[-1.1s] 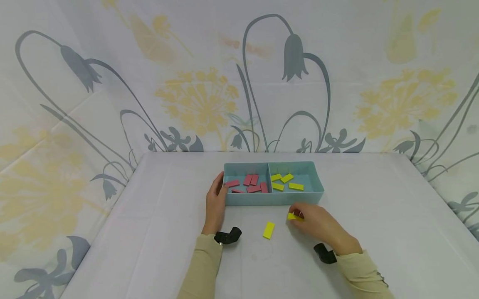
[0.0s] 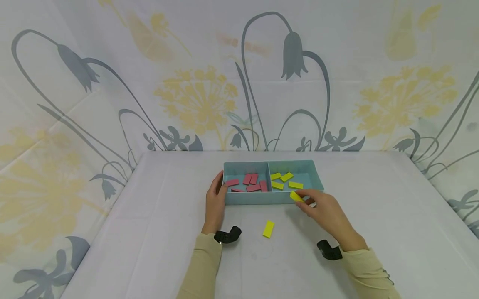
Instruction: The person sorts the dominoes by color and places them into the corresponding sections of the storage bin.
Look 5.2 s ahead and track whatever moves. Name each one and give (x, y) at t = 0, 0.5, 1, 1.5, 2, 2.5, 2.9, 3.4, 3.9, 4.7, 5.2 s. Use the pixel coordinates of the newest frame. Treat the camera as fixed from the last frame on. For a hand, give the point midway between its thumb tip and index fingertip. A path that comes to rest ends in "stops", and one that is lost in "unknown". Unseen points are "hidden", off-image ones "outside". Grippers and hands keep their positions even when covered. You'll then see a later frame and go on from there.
yellow domino: (296, 197) (301, 191) (301, 186) (301, 178) (298, 175) (294, 176) (294, 176) (294, 178) (294, 178) stops
right hand: (298, 199) (302, 194) (302, 189) (303, 181) (299, 178) (296, 179) (296, 178) (300, 178) (302, 178) (298, 181) (299, 182)

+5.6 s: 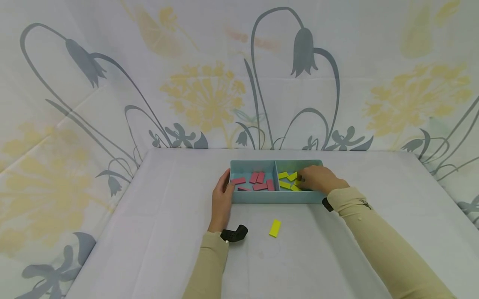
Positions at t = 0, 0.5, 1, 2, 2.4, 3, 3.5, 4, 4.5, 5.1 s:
right hand: (300, 182) (299, 179) (299, 178) (307, 180) (304, 186) (297, 194) (288, 204) (283, 212) (279, 217) (277, 221)

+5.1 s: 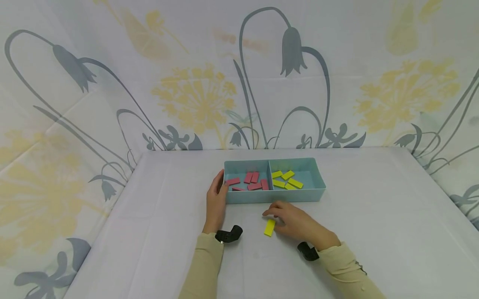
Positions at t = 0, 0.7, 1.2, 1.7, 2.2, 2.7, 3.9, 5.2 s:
yellow domino: (269, 228) (269, 227) (267, 230) (268, 229) (271, 220) (277, 211) (295, 191) (306, 178)
right hand: (272, 220) (271, 228) (269, 232) (270, 230) (273, 222) (278, 213) (296, 194) (307, 180)

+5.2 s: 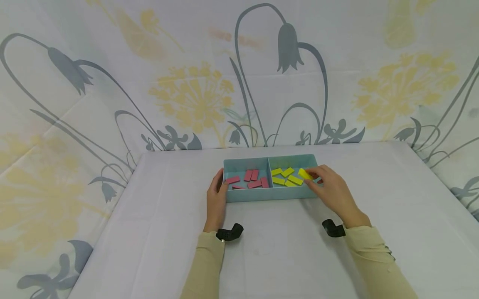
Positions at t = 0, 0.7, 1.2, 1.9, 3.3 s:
yellow domino: (305, 174) (303, 170) (299, 170) (297, 168) (296, 174)
right hand: (307, 177) (306, 172) (301, 172) (298, 170) (303, 174)

